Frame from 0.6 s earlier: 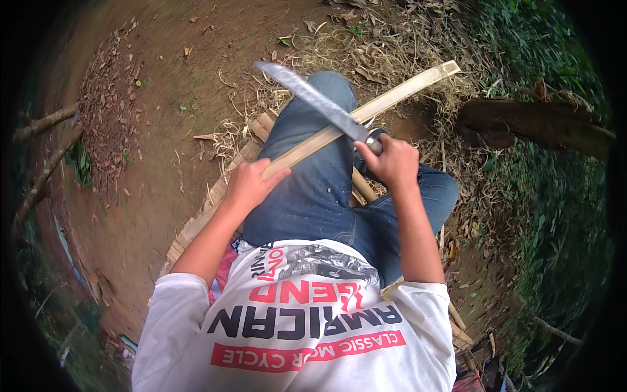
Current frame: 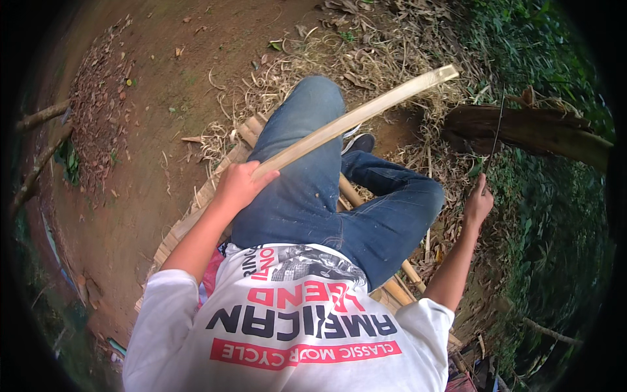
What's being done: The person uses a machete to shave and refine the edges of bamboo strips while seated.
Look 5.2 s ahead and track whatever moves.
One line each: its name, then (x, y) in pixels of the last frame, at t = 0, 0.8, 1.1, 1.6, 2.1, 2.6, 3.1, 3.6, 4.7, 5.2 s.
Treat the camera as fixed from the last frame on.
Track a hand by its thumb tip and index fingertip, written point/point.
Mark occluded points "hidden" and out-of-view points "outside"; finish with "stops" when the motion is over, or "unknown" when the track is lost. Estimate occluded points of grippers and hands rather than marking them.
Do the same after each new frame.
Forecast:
machete: (496, 139) (334, 118) (354, 129) (289, 136) (339, 106) (377, 102) (387, 97) (400, 91) (500, 132) (439, 151)
long pale bamboo strip: (318, 138) (313, 138) (312, 144) (316, 134) (310, 133) (317, 132) (320, 125) (327, 122) (334, 118) (320, 125)
left hand: (277, 174)/(256, 177) (278, 170)/(253, 176) (282, 170)/(259, 175) (279, 167)/(259, 170) (280, 166)/(262, 169) (281, 154)/(262, 159) (278, 142)/(267, 152) (279, 142)/(266, 152) (274, 141)/(262, 151) (267, 162)/(255, 159)
right hand: (480, 174)/(470, 195) (367, 155)/(391, 158) (385, 164)/(410, 167) (337, 163)/(362, 163) (363, 154)/(386, 156) (393, 143)/(413, 155) (403, 142)/(421, 153) (407, 140)/(422, 151) (479, 157)/(465, 169) (406, 185)/(393, 201)

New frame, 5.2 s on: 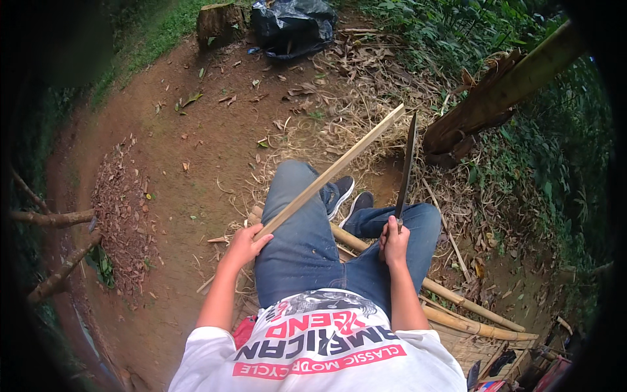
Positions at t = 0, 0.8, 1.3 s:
machete: (406, 174) (346, 171) (341, 165)
long pale bamboo strip: (305, 196) (302, 210) (303, 208)
right hand: (391, 216)/(386, 233) (363, 216)/(364, 216) (361, 211)/(364, 204)

